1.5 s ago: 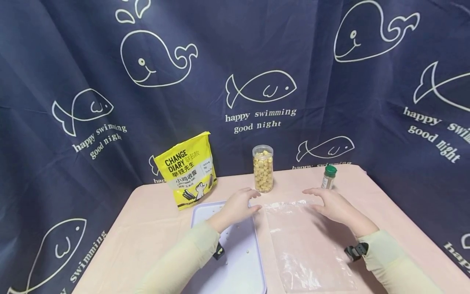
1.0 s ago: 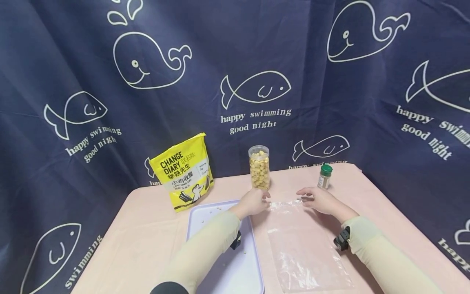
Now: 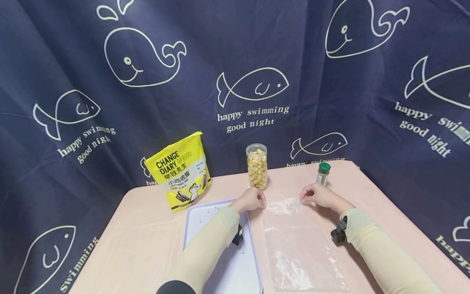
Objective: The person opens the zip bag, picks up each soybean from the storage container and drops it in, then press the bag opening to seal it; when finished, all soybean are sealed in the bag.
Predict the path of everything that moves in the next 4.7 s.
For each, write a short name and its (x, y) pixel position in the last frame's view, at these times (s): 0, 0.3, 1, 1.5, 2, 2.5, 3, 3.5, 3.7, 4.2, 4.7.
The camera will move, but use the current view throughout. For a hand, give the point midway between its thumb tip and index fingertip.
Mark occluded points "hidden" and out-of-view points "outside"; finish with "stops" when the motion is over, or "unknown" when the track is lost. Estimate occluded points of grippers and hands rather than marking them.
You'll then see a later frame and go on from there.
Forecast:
clear plastic zip bag: (301, 246) (297, 244) (291, 241) (292, 242) (293, 242) (294, 243) (295, 245) (290, 240) (290, 238) stops
left hand: (269, 206) (268, 203) (264, 199) (266, 200) (270, 199) (288, 202) (287, 206) (288, 209) (286, 212) (285, 211) (284, 206)
right hand: (307, 202) (307, 198) (298, 194) (293, 198) (297, 202) (293, 202) (294, 206) unknown

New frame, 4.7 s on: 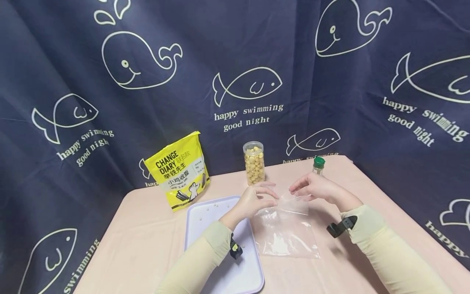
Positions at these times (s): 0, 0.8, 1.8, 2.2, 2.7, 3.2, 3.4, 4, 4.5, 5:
soybean: hidden (211, 208) (209, 208) (220, 197) (247, 180) (273, 183) (276, 189) hidden hidden hidden
left hand: (282, 200) (216, 193) (215, 208) (224, 197) (252, 180) (277, 183) (281, 187) (258, 175) (231, 187) (221, 202)

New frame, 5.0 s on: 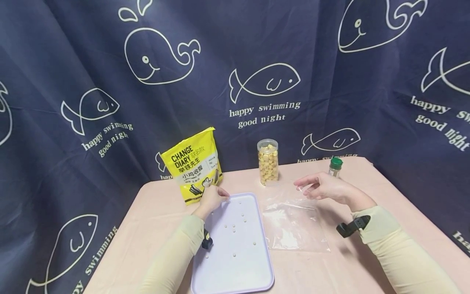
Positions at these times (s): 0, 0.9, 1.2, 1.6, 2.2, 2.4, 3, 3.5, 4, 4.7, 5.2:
soybean: (228, 199) (229, 200) (241, 192) (261, 185) (283, 184) (284, 190) hidden hidden hidden hidden hidden
soybean: (241, 203) (241, 203) (241, 203) (241, 203) (241, 203) (241, 203) (241, 203) (241, 203) (240, 204) (248, 192) (269, 180)
left hand: (233, 199) (234, 199) (245, 192) (265, 185) (286, 184) (289, 188) (277, 176) (248, 192) (246, 204) (253, 194) (274, 180)

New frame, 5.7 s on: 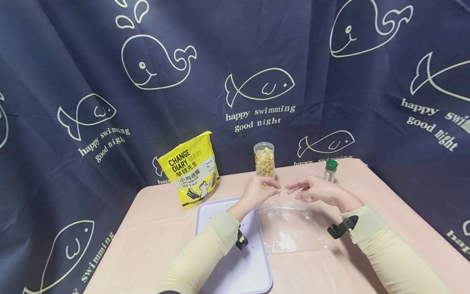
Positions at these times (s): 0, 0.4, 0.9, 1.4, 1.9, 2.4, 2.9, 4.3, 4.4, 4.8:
soybean: hidden hidden (228, 207) (228, 207) (228, 206) (247, 189) (270, 184) hidden hidden hidden
left hand: (284, 189) (265, 175) (233, 187) (232, 204) (234, 204) (252, 190) (275, 184) (233, 192) (228, 196) (218, 211)

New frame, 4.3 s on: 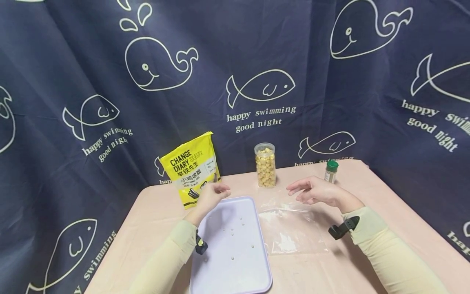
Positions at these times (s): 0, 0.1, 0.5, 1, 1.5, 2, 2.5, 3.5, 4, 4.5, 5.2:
soybean: hidden hidden (209, 216) (210, 216) (221, 207) (248, 190) (267, 187) hidden hidden hidden hidden
soybean: (241, 219) (241, 219) (241, 219) (241, 219) (241, 219) (241, 219) (241, 219) (241, 219) (241, 219) (241, 219) (252, 191)
left hand: (234, 192) (229, 196) (219, 211) (216, 217) (226, 209) (252, 190) (271, 188) (259, 186) (248, 209) (246, 220) (257, 192)

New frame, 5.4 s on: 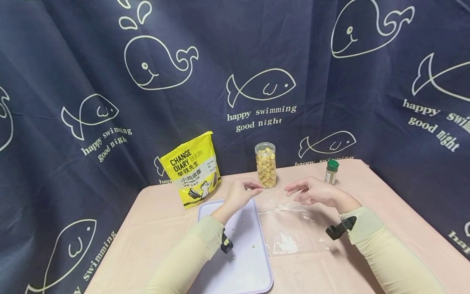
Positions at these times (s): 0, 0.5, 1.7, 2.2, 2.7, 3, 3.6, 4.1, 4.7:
soybean: (263, 189) (276, 191) hidden hidden hidden hidden hidden hidden hidden
soybean: (243, 224) (243, 224) (243, 224) (243, 224) (243, 222) (242, 225) (248, 218) (257, 188) (276, 193)
left hand: (267, 189) (281, 191) (250, 209) (250, 220) (249, 221) (248, 225) (253, 218) (261, 188) (281, 192)

